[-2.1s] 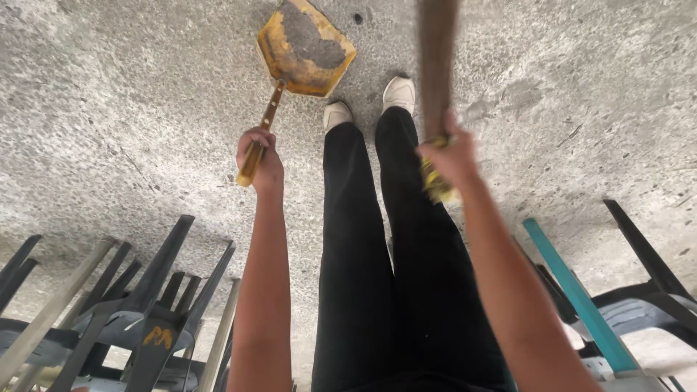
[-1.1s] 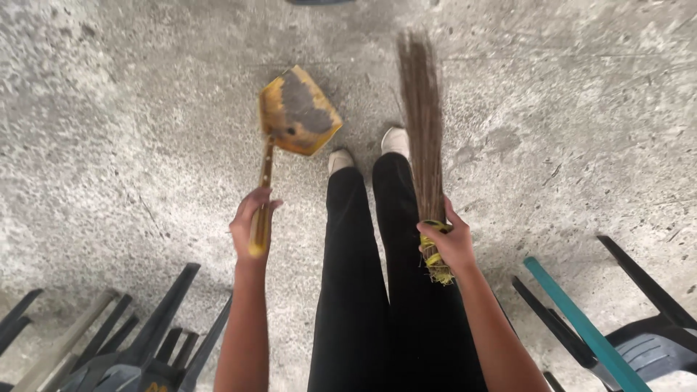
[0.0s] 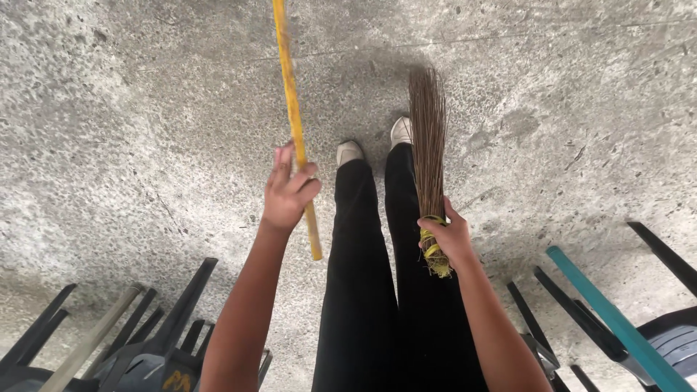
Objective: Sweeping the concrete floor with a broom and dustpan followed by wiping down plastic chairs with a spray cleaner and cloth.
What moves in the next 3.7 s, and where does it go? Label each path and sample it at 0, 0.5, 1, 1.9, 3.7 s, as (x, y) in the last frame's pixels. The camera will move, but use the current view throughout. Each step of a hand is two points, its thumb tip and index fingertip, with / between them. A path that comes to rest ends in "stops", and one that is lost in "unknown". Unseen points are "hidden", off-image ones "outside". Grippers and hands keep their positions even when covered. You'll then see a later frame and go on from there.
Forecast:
yellow long-handled dustpan: (290, 82) outside (400, 149) outside hidden
brown stick broom with yellow binding: (429, 169) (435, 171) (504, 210) outside outside
left hand: (319, 176)/(313, 183) (236, 275)/(231, 300) (283, 283)/(264, 307) outside unknown
right hand: (421, 223)/(437, 196) (424, 226)/(445, 203) (492, 265)/(491, 246) outside outside

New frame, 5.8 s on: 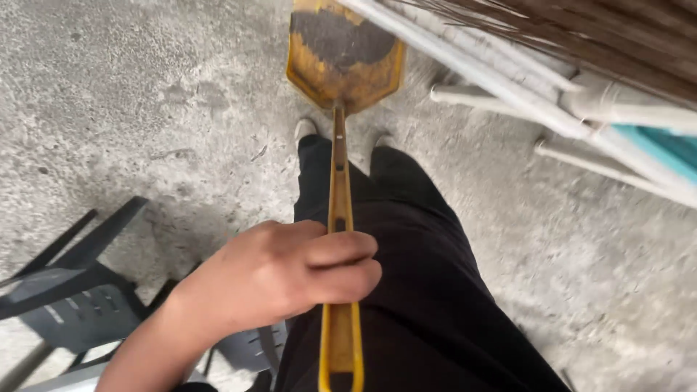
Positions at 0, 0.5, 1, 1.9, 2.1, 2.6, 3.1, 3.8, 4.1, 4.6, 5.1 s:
yellow long-handled dustpan: (343, 74) (357, 114) (178, 177) outside outside outside outside outside outside outside outside
brown stick broom with yellow binding: hidden hidden (369, 102) outside outside outside outside outside outside outside outside
left hand: (343, 265)/(356, 267) (389, 293)/(403, 287) (242, 292)/(238, 279) (16, 11)/outside outside outside outside outside outside outside outside

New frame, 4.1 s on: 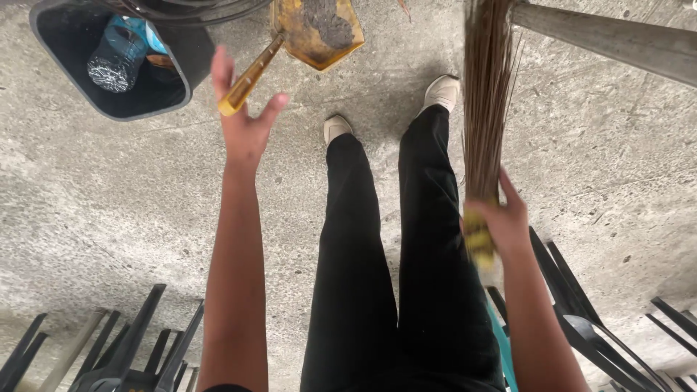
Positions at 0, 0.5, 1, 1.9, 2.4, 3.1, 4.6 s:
yellow long-handled dustpan: (311, 33) (310, 22) (325, 23) (324, 27) (316, 29) (277, 108) (56, 176)
brown stick broom with yellow binding: (485, 114) (390, 124) (466, 67) (466, 59) (440, 110) (424, 207) (223, 369)
dry orange-brown leaf: outside outside (355, 2) (355, 2) (355, 2) (288, 111) hidden
left hand: (287, 96)/(212, 52) (279, 70)/(284, 70) (288, 79)/(292, 81) (290, 75)/(299, 78) (283, 77)/(292, 79) (238, 195)/(242, 199) (211, 272)/(218, 265)
right hand: (469, 206)/(500, 167) (394, 214)/(416, 169) (457, 136)/(474, 108) (443, 108)/(470, 87) (434, 200)/(456, 160) (460, 301)/(471, 239) outside

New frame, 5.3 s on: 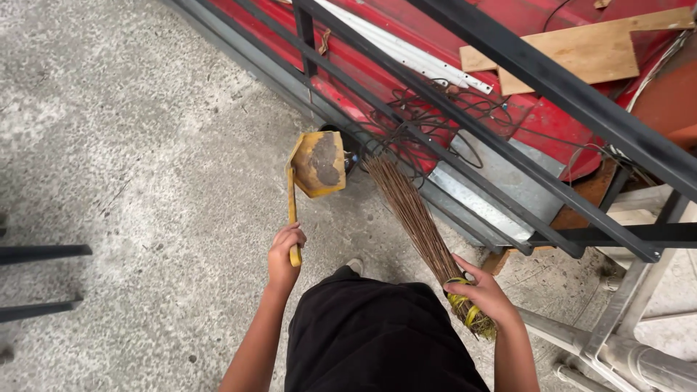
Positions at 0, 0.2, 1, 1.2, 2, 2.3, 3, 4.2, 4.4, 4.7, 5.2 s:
yellow long-handled dustpan: (315, 169) (310, 195) (326, 252) (334, 253) (399, 228) (400, 228) (397, 223) stops
brown stick broom with yellow binding: (425, 237) (420, 239) (418, 261) (421, 267) (437, 290) (436, 272) (441, 217) stops
left hand: (299, 243)/(299, 244) (290, 247)/(287, 249) (321, 266)/(317, 260) (338, 267)/(338, 260) (418, 230)/(417, 232) (428, 226)/(442, 231) (371, 361)/(358, 358) outside outside outside outside
right hand: (448, 287)/(451, 254) (443, 288)/(447, 256) (437, 292)/(443, 271) (442, 297)/(450, 274) (482, 294)/(488, 279) (473, 271)/(478, 258) (481, 201)/(505, 195) outside outside outside outside

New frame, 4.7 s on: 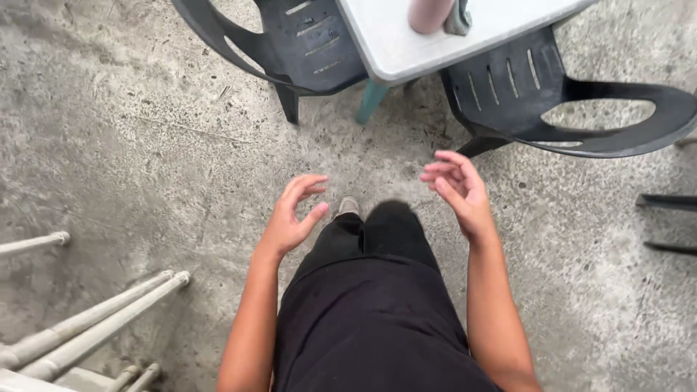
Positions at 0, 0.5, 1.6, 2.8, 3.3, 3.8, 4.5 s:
pink spray bottle: (431, 13) (431, 13) (438, 66) (612, 340) outside outside outside
grey-green cloth: (460, 17) (460, 17) (444, 5) (642, 171) outside outside outside
left hand: (327, 210)/(324, 184) (392, 36)/(398, 13) outside outside outside outside outside
right hand: (436, 185)/(437, 158) (447, 17)/outside outside outside outside outside outside

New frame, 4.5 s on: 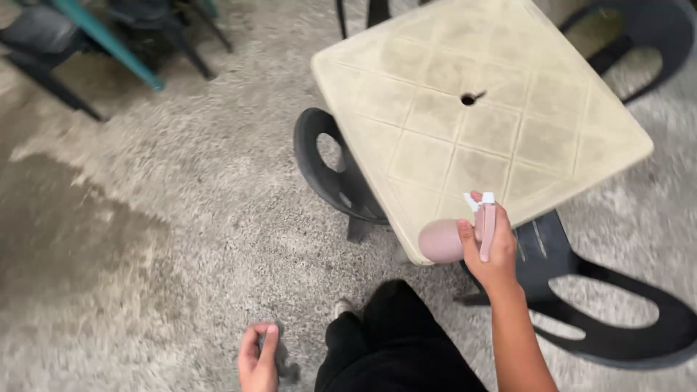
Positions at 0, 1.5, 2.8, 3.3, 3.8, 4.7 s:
pink spray bottle: (457, 236) (310, 371) outside outside outside outside
grey-green cloth: (281, 354) (382, 210) outside outside outside hidden
left hand: (274, 329)/(274, 331) (409, 193)/(407, 193) outside outside unknown
right hand: (463, 219)/(481, 196) (319, 384)/outside outside unknown

